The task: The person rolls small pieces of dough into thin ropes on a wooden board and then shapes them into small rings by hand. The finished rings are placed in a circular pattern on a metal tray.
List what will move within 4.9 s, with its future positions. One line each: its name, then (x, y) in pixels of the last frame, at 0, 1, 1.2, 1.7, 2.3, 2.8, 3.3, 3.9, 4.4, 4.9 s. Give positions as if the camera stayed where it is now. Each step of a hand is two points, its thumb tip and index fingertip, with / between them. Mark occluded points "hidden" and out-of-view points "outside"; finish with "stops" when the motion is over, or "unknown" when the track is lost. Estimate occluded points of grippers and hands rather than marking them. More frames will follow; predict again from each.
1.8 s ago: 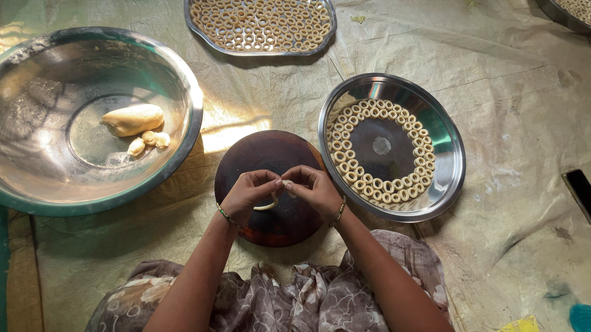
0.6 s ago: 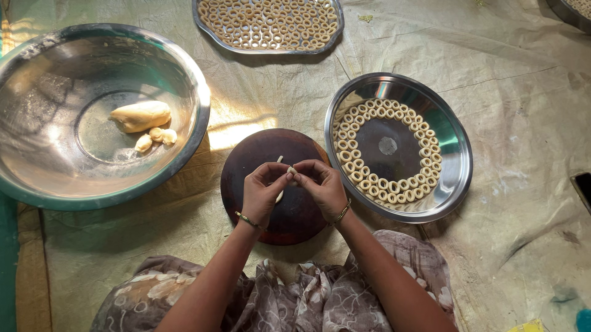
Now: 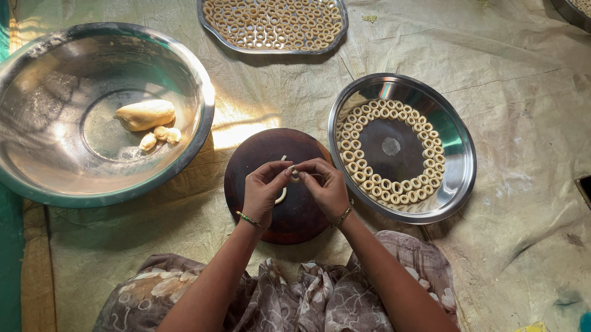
small dough ring: (295, 175) (293, 179) (291, 181) (290, 173) (276, 163) (275, 159) (273, 161) (278, 164) (280, 168) (275, 164)
left hand: (290, 171)/(291, 164) (287, 174)/(292, 175) (285, 174)/(292, 179) (283, 170)/(288, 173) (273, 162)/(276, 162) (268, 159)/(274, 159) (271, 160)/(275, 161) (272, 162)/(280, 162) (279, 167)/(281, 169) (267, 159)/(272, 167)
right hand: (302, 174)/(296, 170) (299, 177)/(305, 160) (297, 179)/(302, 161) (296, 167)/(297, 152) (294, 168)/(293, 159) (293, 169)/(291, 163) (293, 170)/(291, 164) (294, 169)/(292, 165) (294, 169)/(291, 165) (295, 177)/(298, 162)

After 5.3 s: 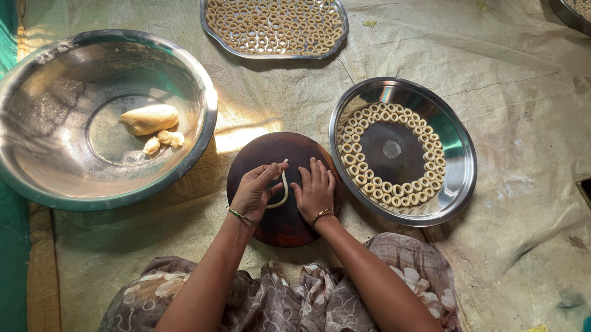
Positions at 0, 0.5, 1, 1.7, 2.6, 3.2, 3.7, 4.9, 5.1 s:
left hand: (275, 163)/(278, 167) (282, 173)/(285, 167) (279, 167)/(282, 167) (281, 173)/(283, 167) (282, 174)/(285, 166) (268, 162)/(276, 173) (276, 166)/(283, 175) (282, 172)/(285, 170) (282, 175)/(285, 168)

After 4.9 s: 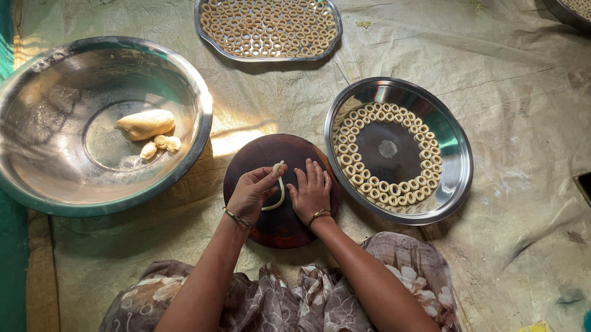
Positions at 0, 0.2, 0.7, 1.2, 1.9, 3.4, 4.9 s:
left hand: (278, 172)/(281, 170) (279, 175)/(282, 168) (274, 167)/(276, 171) (279, 173)/(284, 169) (276, 170)/(281, 174) (263, 164)/(278, 180) (270, 164)/(279, 177)

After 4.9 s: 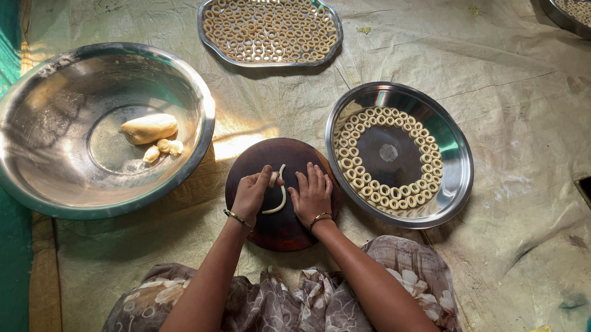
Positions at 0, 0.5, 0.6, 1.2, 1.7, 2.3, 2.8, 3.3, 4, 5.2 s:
small dough ring: (273, 179) (277, 175) (279, 181) (275, 174) (279, 180) (275, 179) (275, 180) (276, 174) (278, 175) (285, 176)
left hand: (272, 167)/(281, 181) (279, 178)/(284, 183) (280, 177)/(285, 180) (279, 178)/(283, 180) (278, 177)/(284, 184) (272, 169)/(281, 184) (271, 169)/(281, 182) (278, 178)/(283, 180) (274, 175)/(282, 179) (286, 184)/(289, 179)
right hand: (290, 190)/(299, 172) (291, 189)/(299, 172) (290, 189)/(299, 172) (290, 190)/(299, 173) (290, 189)/(299, 173) (290, 190)/(299, 173) (290, 190)/(299, 172) (290, 189)/(299, 172) (290, 189)/(299, 173) (303, 176)/(300, 168)

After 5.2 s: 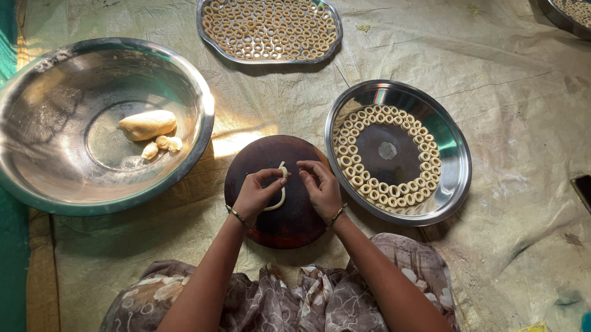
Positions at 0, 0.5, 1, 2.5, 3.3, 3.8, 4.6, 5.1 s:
small dough ring: (284, 173) (290, 175) (292, 173) (292, 184) (289, 181) (287, 185) (385, 166) (379, 170)
left hand: (285, 181)/(287, 176) (283, 197)/(293, 179) (284, 194)/(289, 171) (286, 181)/(288, 184) (281, 177)/(284, 181) stops
right hand: (302, 173)/(298, 165) (296, 177)/(294, 174) (298, 172)/(296, 170) (297, 178)/(293, 174) (296, 181)/(292, 172) (295, 180)/(290, 179) (386, 164)/(390, 161) (383, 168)/(384, 167)

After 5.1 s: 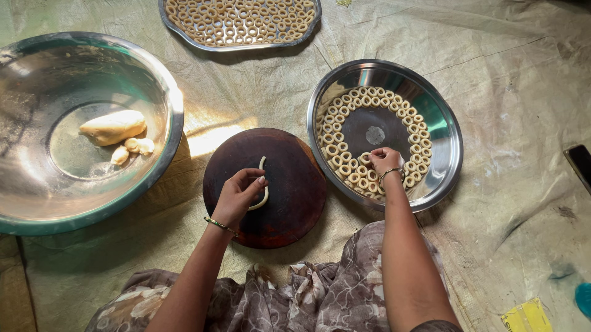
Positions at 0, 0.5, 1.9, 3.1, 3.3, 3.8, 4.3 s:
thin dough rope: (267, 191) (267, 191) (273, 180) (275, 173) (280, 182) (267, 166) (268, 170)
left hand: (263, 178)/(264, 174) (261, 179)/(263, 175) (267, 176)/(269, 164) (265, 175)/(271, 177) (270, 183)/(276, 190) (260, 171)/(266, 170) (265, 172)/(268, 173)
right hand: (369, 155)/(370, 155) (368, 158)/(368, 157) (290, 168)/(284, 162) (303, 167)/(304, 164) (306, 166)/(306, 163) (286, 183)/(289, 176) (274, 184)/(279, 179)

